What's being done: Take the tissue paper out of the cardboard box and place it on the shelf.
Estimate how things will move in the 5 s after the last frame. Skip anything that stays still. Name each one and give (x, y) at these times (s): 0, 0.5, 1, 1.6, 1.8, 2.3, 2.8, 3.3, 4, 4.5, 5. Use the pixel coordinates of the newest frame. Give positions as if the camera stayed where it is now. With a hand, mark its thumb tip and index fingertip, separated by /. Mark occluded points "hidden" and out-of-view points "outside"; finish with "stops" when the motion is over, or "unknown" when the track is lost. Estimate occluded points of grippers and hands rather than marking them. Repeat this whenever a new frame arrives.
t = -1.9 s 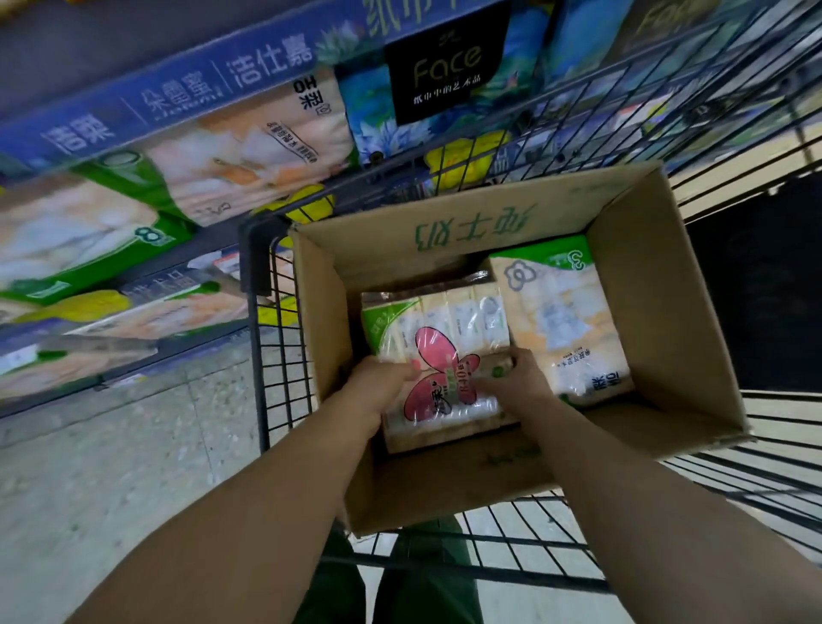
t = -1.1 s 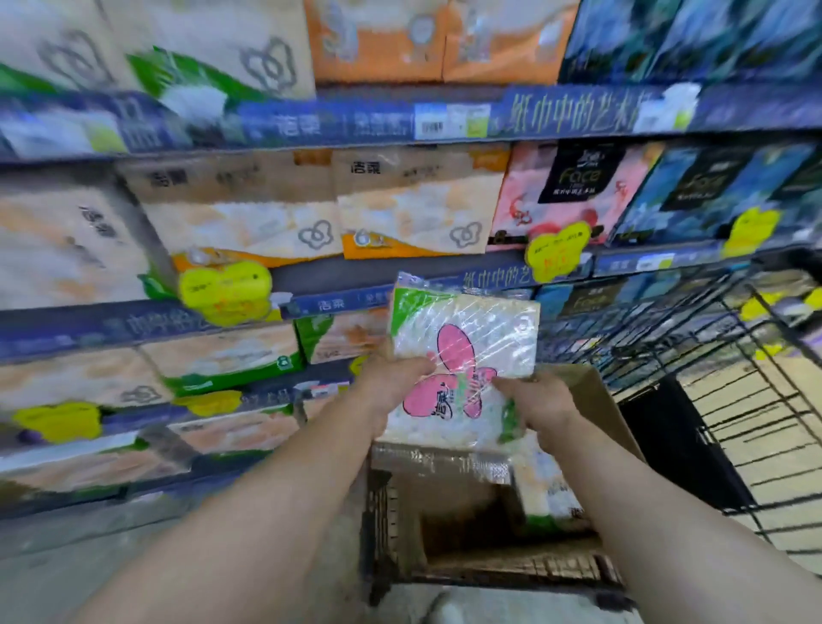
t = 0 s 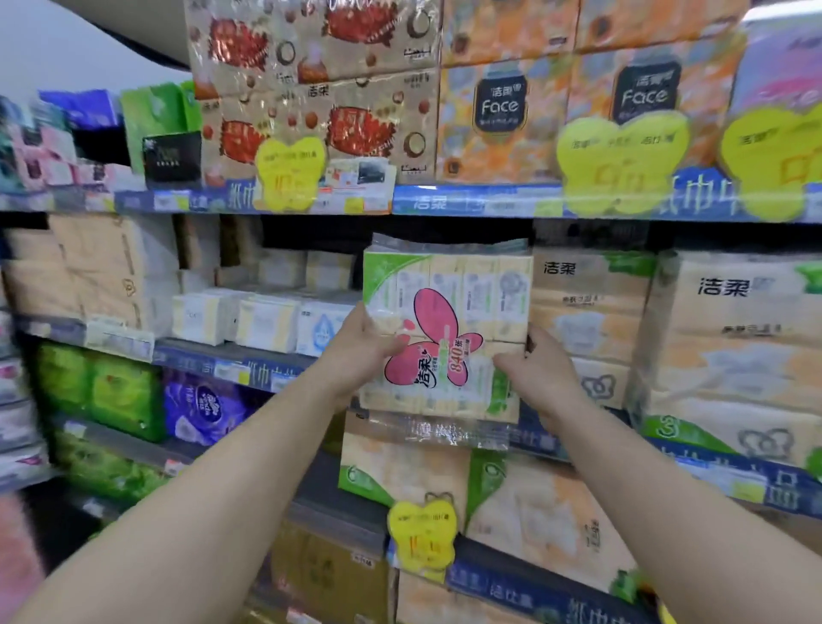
tissue multipack with pink butterfly: (444, 335) (444, 323) (424, 303) (453, 323) (453, 320) (440, 317) (421, 306) stops
left hand: (406, 338)/(396, 315) (410, 336)/(402, 306) (403, 280)/(398, 261) (430, 349)/(405, 305) (426, 348)/(417, 313) (417, 343)/(396, 305) (516, 447)/(509, 387) unknown
right hand: (497, 356)/(497, 330) (486, 356)/(493, 315) (448, 345)/(463, 335) (488, 367)/(502, 368) (486, 361)/(502, 359) (476, 363)/(496, 349) (542, 442)/(581, 407) unknown

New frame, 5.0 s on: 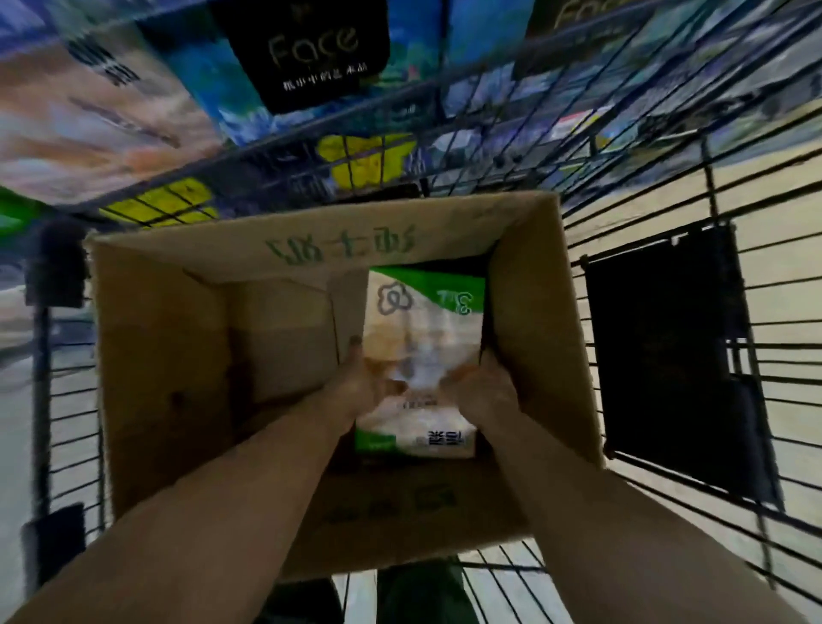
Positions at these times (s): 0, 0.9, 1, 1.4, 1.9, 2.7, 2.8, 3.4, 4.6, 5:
peach and green tissue three-pack: (420, 363) outside outside hidden hidden hidden hidden hidden hidden hidden
left hand: (404, 382)/(380, 345) outside unknown
right hand: (444, 378)/(475, 355) outside unknown

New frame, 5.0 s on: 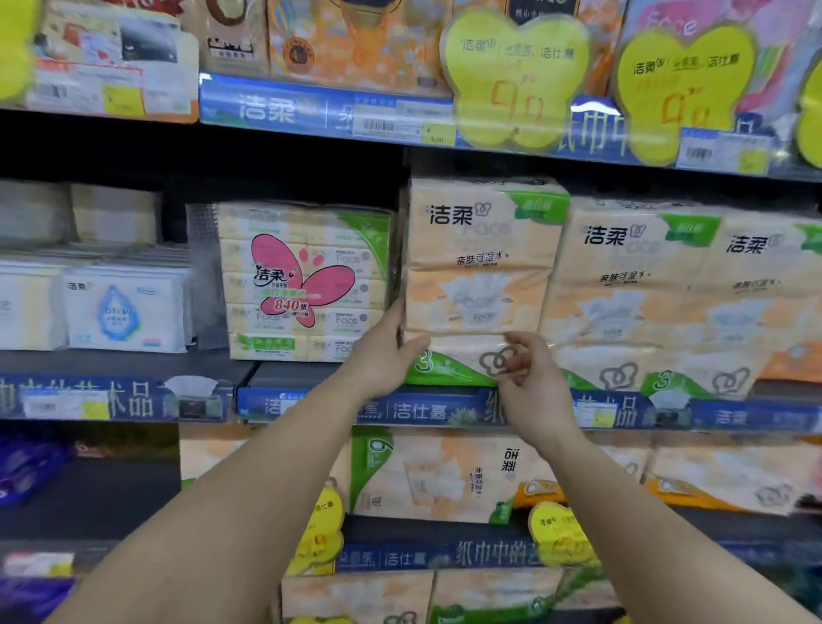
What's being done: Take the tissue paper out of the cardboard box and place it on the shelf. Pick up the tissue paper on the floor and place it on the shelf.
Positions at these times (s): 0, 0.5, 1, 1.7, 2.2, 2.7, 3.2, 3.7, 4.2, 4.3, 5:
left hand: (427, 339)/(413, 296) (437, 326)/(382, 262) (423, 326)/(400, 246) outside unknown
right hand: (505, 374)/(501, 337) (510, 366)/(518, 304) (499, 374)/(511, 310) outside unknown

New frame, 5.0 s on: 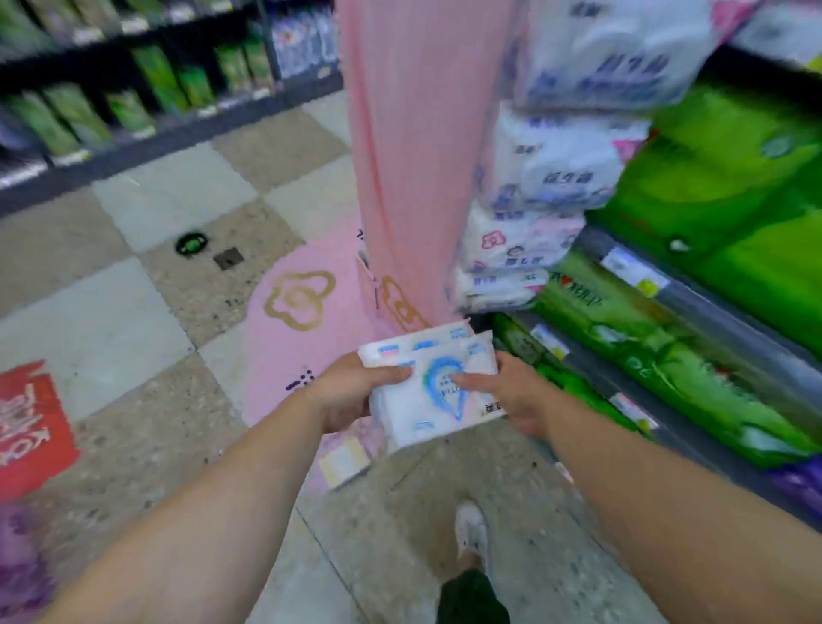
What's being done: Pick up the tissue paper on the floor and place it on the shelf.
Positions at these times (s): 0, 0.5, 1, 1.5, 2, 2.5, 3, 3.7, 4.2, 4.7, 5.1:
white tissue packet with blue droplet: (414, 347) outside hidden hidden hidden hidden hidden hidden hidden hidden hidden
white tissue packet with blue droplet: (439, 390) outside hidden hidden hidden hidden hidden hidden hidden hidden hidden
left hand: (412, 380)/(419, 365) outside unknown
right hand: (452, 389)/(450, 372) outside unknown

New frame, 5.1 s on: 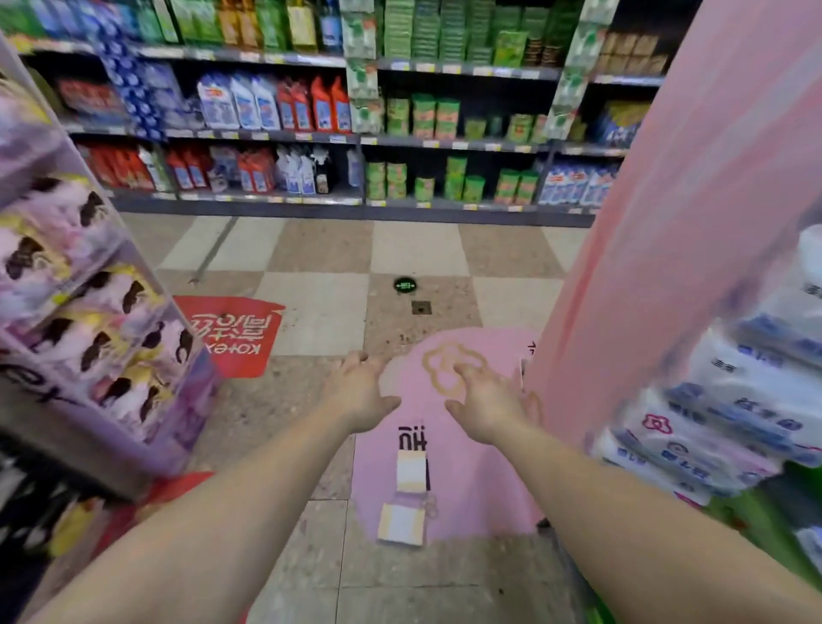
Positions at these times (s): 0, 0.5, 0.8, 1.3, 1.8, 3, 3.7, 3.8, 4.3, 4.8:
cream and white Face tissue packet: (402, 524) (402, 524) (402, 524) (400, 521) (408, 485) (461, 376) hidden hidden hidden hidden
cream and white Face tissue packet: (411, 471) (411, 471) (411, 471) (411, 471) (413, 461) (442, 396) hidden hidden hidden hidden
left hand: (400, 394)/(386, 349) (395, 374)/(394, 353) (392, 407)/(395, 391) (388, 499)/(380, 487) (406, 461)/(401, 458) (450, 357)/(446, 361) unknown
right hand: (452, 396)/(459, 362) (443, 389)/(456, 375) (429, 426)/(442, 420) (414, 510)/(429, 504) (410, 486)/(414, 484) (480, 382)/(474, 388) unknown

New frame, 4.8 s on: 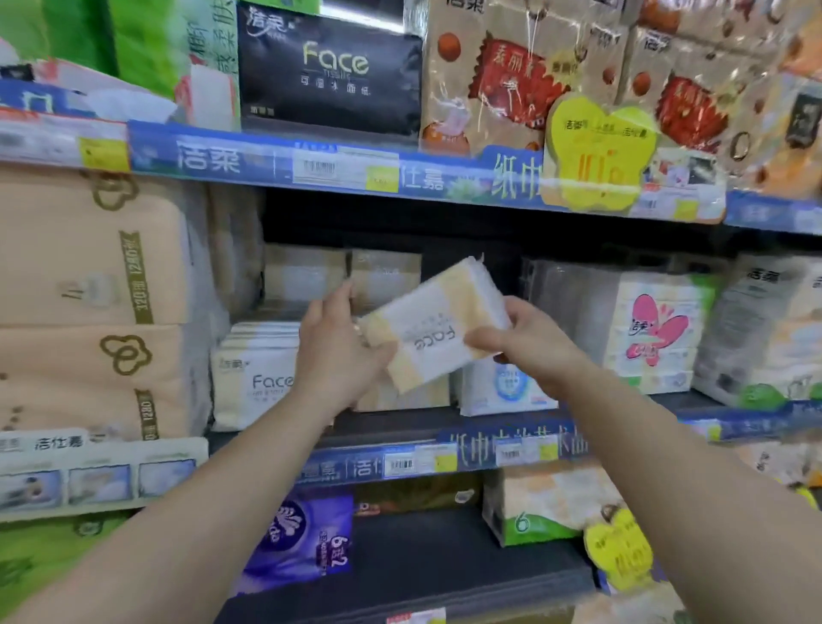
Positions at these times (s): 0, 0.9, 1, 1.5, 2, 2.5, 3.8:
cream and white Face tissue packet: (433, 325) (413, 386) (410, 385) (412, 384) (409, 387) (368, 395) (276, 398)
cream and white Face tissue packet: hidden hidden hidden hidden hidden (408, 359) (401, 378)
left hand: (390, 340)/(348, 279) (393, 395)/(353, 347) (385, 400)/(344, 348) (395, 410)/(391, 388) (352, 408)/(348, 402) (338, 402)/(326, 370) (300, 409)/(257, 345)
right hand: (466, 336)/(474, 319) (427, 368)/(417, 332) (427, 371)/(428, 331) (418, 406)/(409, 387) (409, 395)/(414, 391) (404, 408)/(415, 374) (380, 411)/(392, 380)

